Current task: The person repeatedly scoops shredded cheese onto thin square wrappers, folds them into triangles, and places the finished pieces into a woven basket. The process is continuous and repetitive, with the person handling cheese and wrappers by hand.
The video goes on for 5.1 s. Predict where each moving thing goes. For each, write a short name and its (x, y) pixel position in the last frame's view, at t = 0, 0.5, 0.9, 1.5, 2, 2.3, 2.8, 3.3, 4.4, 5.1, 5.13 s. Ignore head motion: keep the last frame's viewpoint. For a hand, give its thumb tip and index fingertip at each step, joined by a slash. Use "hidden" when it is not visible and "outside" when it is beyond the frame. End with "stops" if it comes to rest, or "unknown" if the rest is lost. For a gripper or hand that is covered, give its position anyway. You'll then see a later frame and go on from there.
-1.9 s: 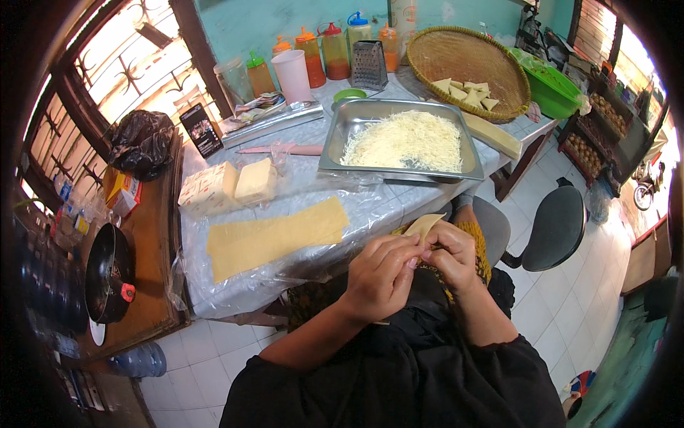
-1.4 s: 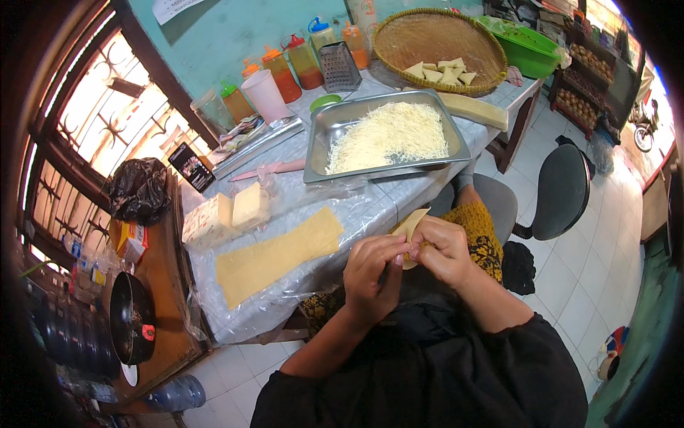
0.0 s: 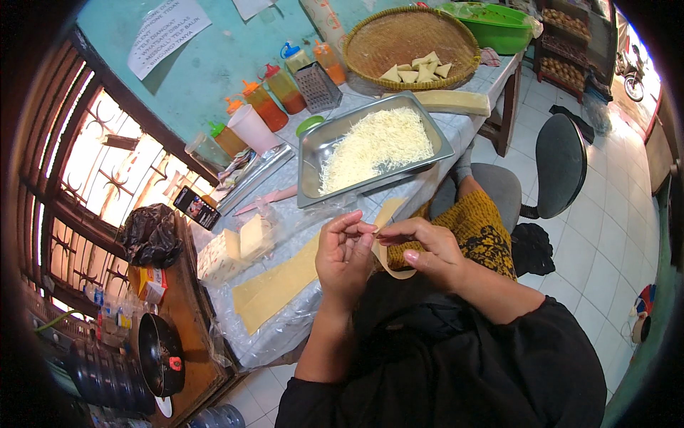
thin pale yellow pastry wrapper: (385, 233) (362, 215) (313, 233) (319, 245) (383, 221) (398, 267) (392, 244) (344, 241) (399, 252) (397, 264) (395, 265)
left hand: (368, 237)/(357, 217) (315, 204)/(309, 182) (230, 228)/(228, 213) (259, 240)/(256, 221) (397, 269)/(402, 247) (393, 274)/(380, 229) (382, 241)/(381, 222) (336, 233)/(322, 205) (391, 269)/(395, 228) (360, 247)/(394, 233) (358, 247)/(393, 233)
right hand: (401, 256)/(386, 237) (399, 250)/(387, 218) (397, 249)/(383, 250) (391, 250)/(378, 244) (408, 223)/(380, 224) (405, 261)/(388, 254) (428, 236)/(421, 193) (382, 259)/(359, 253) (418, 229)/(405, 216) (419, 250)/(409, 240) (417, 256)/(408, 247)

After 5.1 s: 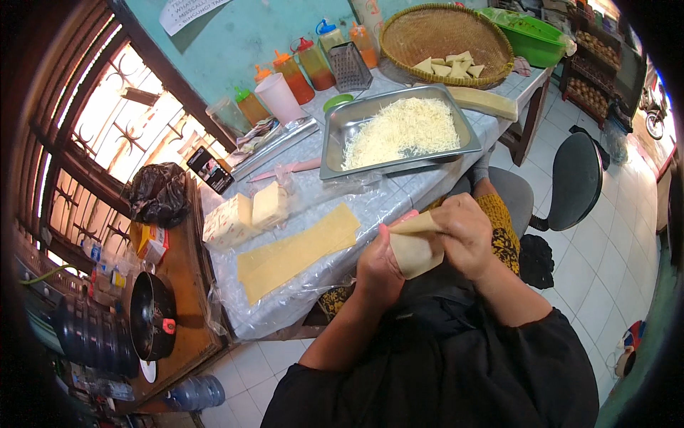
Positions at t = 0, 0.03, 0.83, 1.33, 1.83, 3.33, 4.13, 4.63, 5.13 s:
thin pale yellow pastry wrapper: (415, 244) (412, 245) (388, 242) (428, 253) (440, 186) (380, 100) (380, 101) (388, 111) (383, 115)
left hand: (380, 222)/(414, 215) (378, 222)/(413, 214) (351, 218)/(376, 199) (393, 250)/(417, 236) (439, 199)/(449, 173) (392, 118)/(381, 100) (390, 121)/(380, 101) (392, 132)/(380, 106) (390, 131)/(381, 106)
right hand: (439, 233)/(432, 221) (437, 239)/(430, 228) (416, 246)/(418, 214) (435, 233)/(416, 203) (450, 148)/(442, 141) (449, 159)/(440, 156) (459, 157)/(452, 158) (430, 87)/(419, 87) (380, 98)/(370, 95)

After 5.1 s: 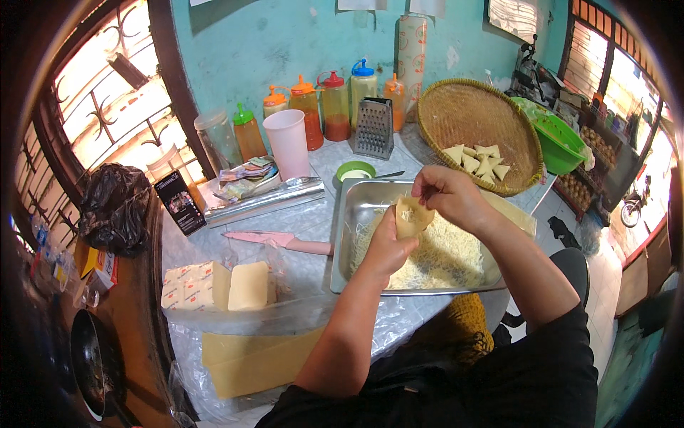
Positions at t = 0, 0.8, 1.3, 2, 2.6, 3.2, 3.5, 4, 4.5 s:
thin pale yellow pastry wrapper: (413, 218) (410, 203) (417, 204) (408, 224) (413, 225) (413, 227) (411, 222) (403, 209) (423, 220)
left hand: (417, 242)/(412, 204) (417, 216)/(411, 203) (421, 233)/(417, 199) (412, 244)/(413, 206) (419, 241)/(418, 219) (426, 237)/(423, 224) (421, 234)/(421, 218) (407, 213)/(406, 203) (423, 244)/(420, 208)
right hand: (424, 205)/(414, 198) (456, 284)/(442, 279) (470, 262)/(462, 261) (421, 212)/(410, 209) (417, 218)/(412, 213) (418, 214)/(410, 206) (432, 220)/(422, 214) (450, 286)/(440, 288) (469, 214)/(459, 212)

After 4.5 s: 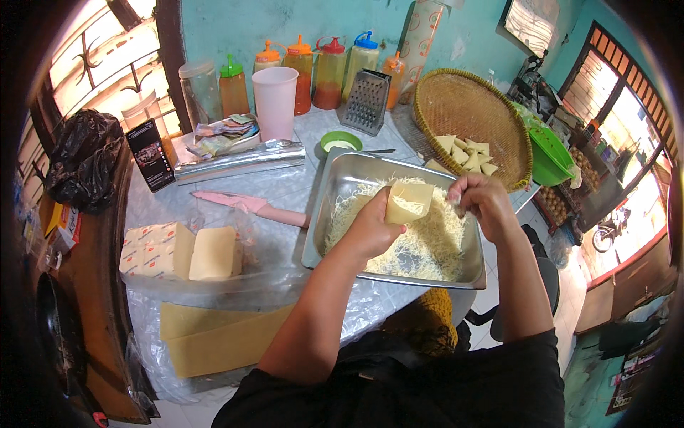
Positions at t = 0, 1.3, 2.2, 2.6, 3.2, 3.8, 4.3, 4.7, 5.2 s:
thin pale yellow pastry wrapper: (408, 203) (407, 201) (413, 207) (407, 194) (480, 274) (455, 349) (470, 373) (473, 384) (470, 385)
left hand: (405, 229)/(406, 191) (419, 210)/(421, 207) (423, 206)/(429, 199) (411, 199)/(413, 192) (474, 290)/(477, 271) (444, 354)/(450, 341) (449, 366)/(463, 358) (446, 366)/(463, 363) (437, 354)/(458, 359)
right hand: (458, 206)/(448, 201) (432, 192)/(419, 176) (429, 191)/(415, 174) (461, 214)/(443, 201) (487, 311)/(459, 235) (446, 360)/(445, 330) (458, 380)/(463, 359) (459, 392)/(458, 377) (451, 394)/(447, 382)

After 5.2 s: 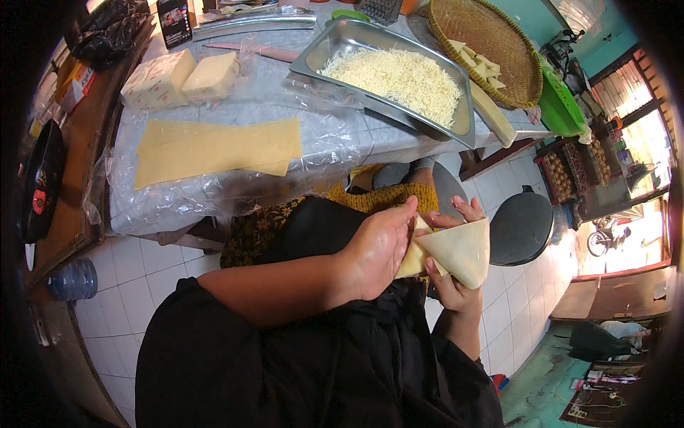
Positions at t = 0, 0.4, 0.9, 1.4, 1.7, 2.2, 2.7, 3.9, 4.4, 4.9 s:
thin pale yellow pastry wrapper: (449, 251) (450, 250) (451, 231) (419, 251) (408, 245) (398, 197) (389, 197) (413, 199) (409, 187) (432, 217)
left hand: (413, 197)/(437, 215) (422, 199)/(438, 221) (421, 207)/(431, 227) (429, 233)/(430, 249) (418, 218)/(423, 233) (392, 170)/(408, 181) (378, 169)/(393, 180) (418, 219)/(428, 201) (412, 205)/(421, 178) (421, 236)/(435, 207)
right hand: (424, 257)/(421, 235) (419, 269)/(418, 235) (463, 246)/(439, 227) (410, 264)/(400, 230) (400, 260)/(397, 229) (399, 222)/(400, 202) (385, 234)/(386, 202) (400, 239)/(440, 194) (417, 251)/(453, 210) (471, 223)/(441, 187)

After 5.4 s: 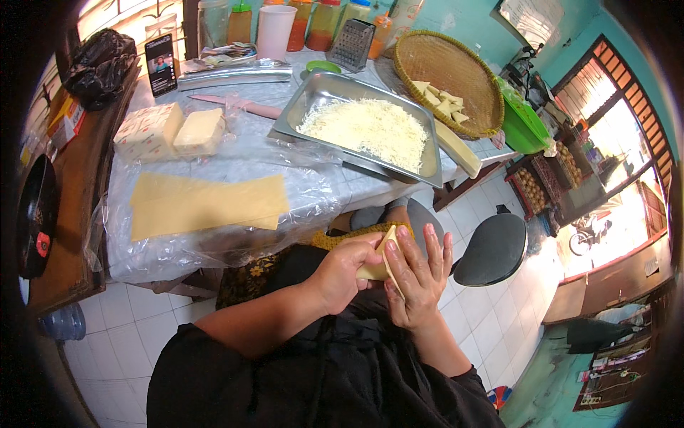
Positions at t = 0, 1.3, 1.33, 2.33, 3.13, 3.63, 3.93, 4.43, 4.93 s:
thin pale yellow pastry wrapper: (385, 261) (286, 68) (283, 71) (285, 73) (284, 67) (292, 73) (288, 69) (291, 69) (293, 67)
metal spoon: hidden (349, 81) (347, 83) (348, 67) (335, 58) (323, 64) (337, 70) (342, 66) (348, 74)
left hand: (377, 247)/(400, 241) (281, 64)/(285, 65) (279, 65)/(283, 67) (282, 66)/(283, 68) (280, 65)/(283, 59) (288, 67)/(293, 64) (284, 65)/(290, 61) (281, 64)/(290, 61) (288, 67)/(292, 61)
right hand: (385, 278)/(387, 242) (356, 81)/(362, 76) (357, 83)/(361, 81) (372, 87)/(363, 73) (369, 75)/(359, 67) (357, 79)/(346, 67) (374, 86)/(366, 75) (374, 86)/(364, 80) (366, 81)/(360, 76)

